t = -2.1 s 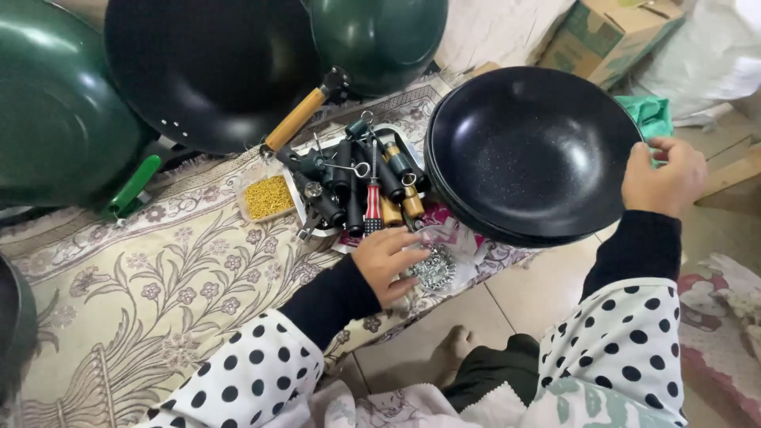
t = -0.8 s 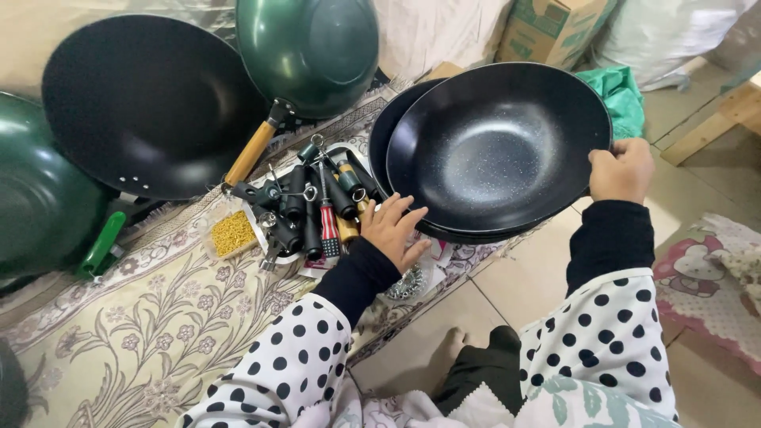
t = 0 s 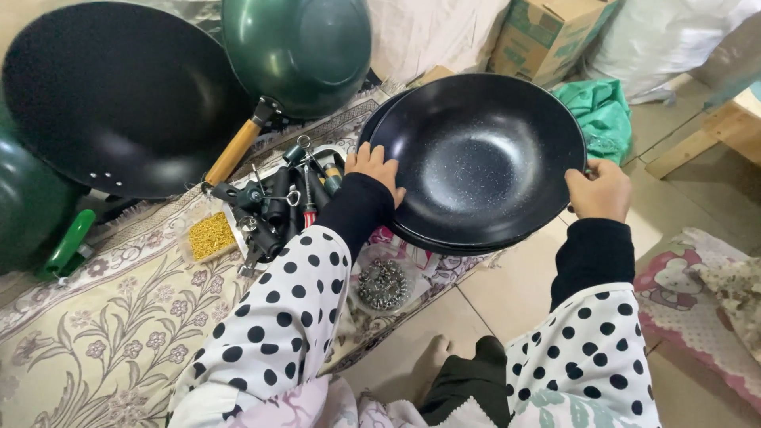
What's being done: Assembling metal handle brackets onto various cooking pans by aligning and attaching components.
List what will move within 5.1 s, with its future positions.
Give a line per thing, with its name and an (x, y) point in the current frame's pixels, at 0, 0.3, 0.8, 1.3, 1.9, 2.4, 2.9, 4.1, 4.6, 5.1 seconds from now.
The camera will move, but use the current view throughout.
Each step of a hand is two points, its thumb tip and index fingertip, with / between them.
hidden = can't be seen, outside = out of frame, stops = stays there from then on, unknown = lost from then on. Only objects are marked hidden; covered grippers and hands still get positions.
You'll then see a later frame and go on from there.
green wok with black speckled interior: (476, 160) (474, 160) (479, 152) (482, 155) (527, 123) (343, 181) (141, 320) (153, 349) (136, 312) (84, 326)
left hand: (405, 190)/(391, 168) (405, 192)/(388, 183) (405, 195)/(391, 182) (405, 192)/(395, 178) (399, 165)/(374, 122) (239, 253)/(232, 210) (67, 413)/(5, 383) (69, 402)/(20, 388) (41, 364)/outside outside
right hand: (574, 175)/(573, 173) (576, 167)/(580, 165) (582, 161)/(598, 158) (567, 163)/(580, 146) (632, 163)/(636, 126) (513, 198)/(518, 144) (294, 263)/(298, 231) (258, 307)/(266, 289) (253, 309)/(262, 298) (263, 270)/(249, 247)

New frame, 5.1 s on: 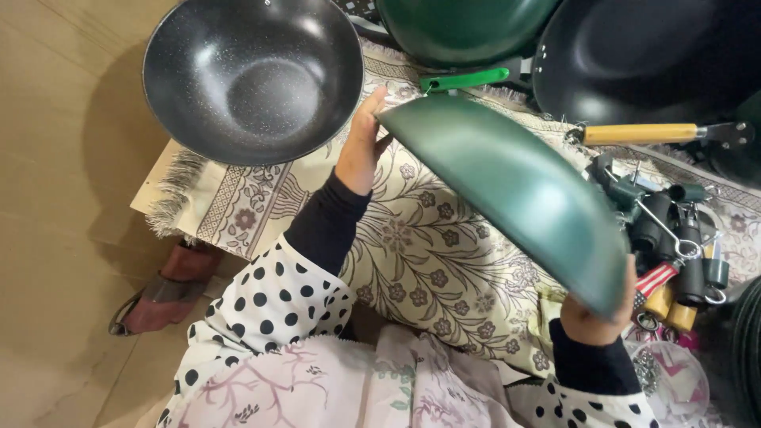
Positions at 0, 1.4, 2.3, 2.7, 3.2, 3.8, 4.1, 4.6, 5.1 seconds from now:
green wok with black speckled interior: (511, 196) (423, 212) (421, 210) (422, 206) (422, 206) (426, 205) (414, 204) stops
left hand: (361, 115)/(381, 86) (406, 214)/(400, 182) (438, 225)/(438, 195) (498, 304)/(509, 281) (503, 348)/(518, 334) (487, 279)/(500, 258) (450, 265)/(469, 244) (455, 310)/(465, 300) (394, 239)/(400, 199)
right hand: (613, 278)/(630, 252) (474, 290)/(463, 260) (467, 289)/(458, 267) (475, 331)/(469, 313) (612, 378)/(603, 357) (611, 358)/(608, 343) (546, 333)/(543, 317) (482, 308)/(479, 297) (518, 259)/(521, 237)

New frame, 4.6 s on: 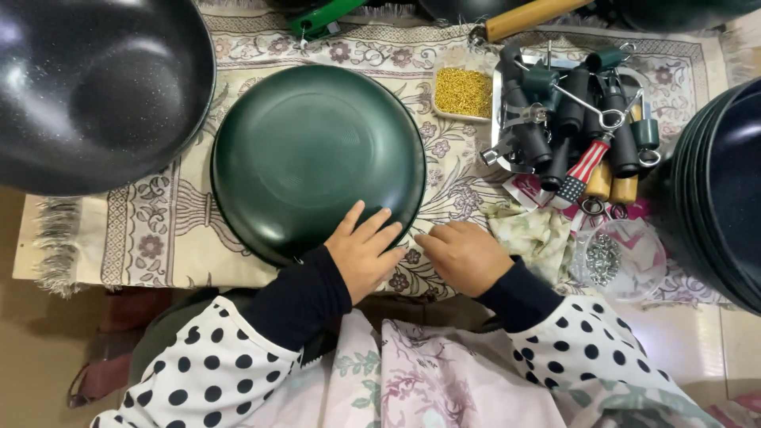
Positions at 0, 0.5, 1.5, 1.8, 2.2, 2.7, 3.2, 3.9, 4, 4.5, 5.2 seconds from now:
green wok with black speckled interior: (317, 166) (323, 169) (329, 177) (327, 176) (333, 169) (332, 155) (339, 144) (334, 134) (334, 132) (333, 126) (319, 135)
silver metal handle bracket: (524, 115) (524, 115) (524, 115) (524, 115) (524, 115) (524, 115) (524, 115) (524, 115) (524, 115) (529, 114) (545, 125)
left hand: (397, 263)/(403, 250) (310, 213)/(297, 169) (240, 195)/(208, 174) (273, 207)/(234, 168) (336, 255)/(367, 241) (369, 243)/(380, 214) (392, 226)/(387, 199) (366, 214)/(369, 207) (364, 207)/(367, 204) (357, 202)/(367, 199) (363, 207)/(368, 197)
right hand: (428, 251)/(421, 241) (450, 188)/(447, 165) (434, 189)/(429, 188) (434, 191)/(427, 196) (445, 185)/(441, 196) (454, 187)/(440, 175) (475, 210)/(471, 192) (560, 127)/(564, 117) (551, 125)/(553, 116) (525, 121)/(542, 108) (563, 129)/(575, 114)

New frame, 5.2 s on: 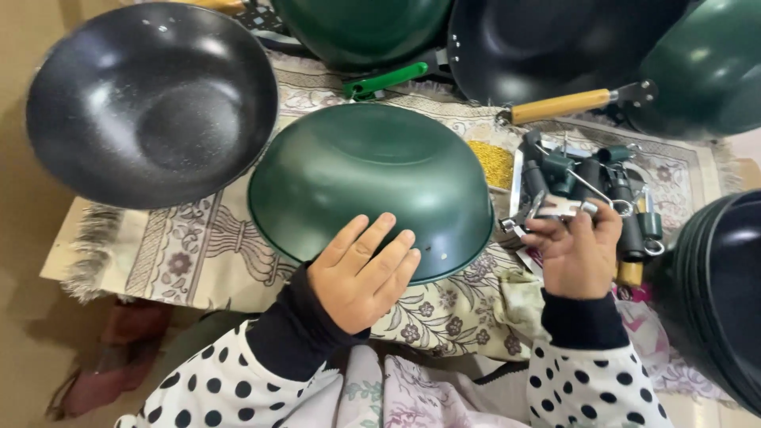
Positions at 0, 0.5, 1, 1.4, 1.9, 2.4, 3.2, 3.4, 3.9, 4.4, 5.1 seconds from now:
green wok with black speckled interior: (371, 193) (380, 201) (391, 201) (390, 202) (391, 203) (396, 204) (397, 200) (396, 199) (394, 202) stops
silver metal handle bracket: (564, 208) (569, 231) (480, 272) (466, 272) (454, 273) (450, 272) (450, 287) (450, 286) (445, 288) (442, 291) (440, 293)
left hand: (411, 265)/(416, 256) (414, 258)/(414, 259) (412, 270)/(421, 260) (411, 279)/(425, 259) (416, 275)/(428, 265) (434, 273)/(437, 270) (427, 276)/(430, 272) (427, 275)/(430, 271) (417, 276)/(422, 270) (419, 289)/(425, 284) (426, 299)/(434, 286)
right hand: (580, 215)/(591, 204) (560, 246)/(588, 229) (486, 308)/(496, 300) (478, 315)/(483, 307) (464, 319)/(464, 310) (459, 316)/(459, 308) (459, 279)/(454, 274) (460, 275)/(453, 271) (459, 279)/(447, 273) (456, 288)/(445, 280) (456, 289)/(440, 278)

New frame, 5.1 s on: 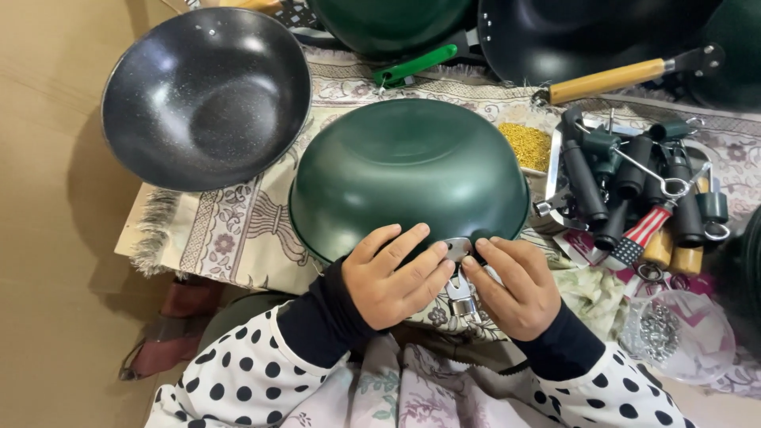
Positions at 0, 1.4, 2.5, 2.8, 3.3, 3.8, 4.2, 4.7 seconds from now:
green wok with black speckled interior: (409, 187) (459, 189) (441, 185) (442, 187) (439, 188) (422, 186) (391, 187) (393, 180)
silver metal handle bracket: (459, 275) (486, 270) (490, 263) (492, 264) (493, 266) (472, 262) (440, 261) (444, 262)
left hand: (440, 278)/(450, 266) (466, 266)/(473, 261) (464, 258)/(457, 265) (464, 258)/(459, 264) (466, 261)/(460, 266) (452, 258)/(443, 257) (426, 259)/(419, 256) (428, 255)/(420, 255)
right hand: (476, 272)/(460, 260) (671, 340)/(669, 332) (641, 321)/(647, 326) (643, 320)/(652, 325) (673, 325)/(664, 304) (541, 289)/(546, 271) (462, 246)/(463, 244) (445, 234)/(446, 226)

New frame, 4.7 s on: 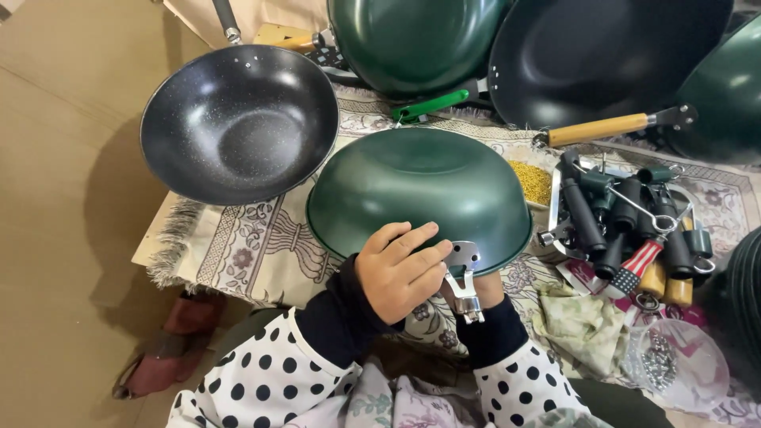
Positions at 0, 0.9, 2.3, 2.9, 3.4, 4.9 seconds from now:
green wok with black speckled interior: (419, 202) (425, 203) (418, 202) (417, 203) (416, 204) (395, 206)
silver metal handle bracket: (464, 277) (466, 280) (461, 265) (456, 272) (452, 272) (401, 285)
left hand: (449, 270)/(440, 271) (456, 274)/(447, 273) (441, 316)/(431, 308) (449, 260)/(431, 229) (445, 259)/(431, 234) (391, 271)/(408, 266)
right hand: (453, 259)/(454, 251) (467, 281)/(463, 260) (474, 249)/(470, 240) (470, 255)/(469, 247) (466, 252)/(461, 249) (668, 356)/(654, 344)

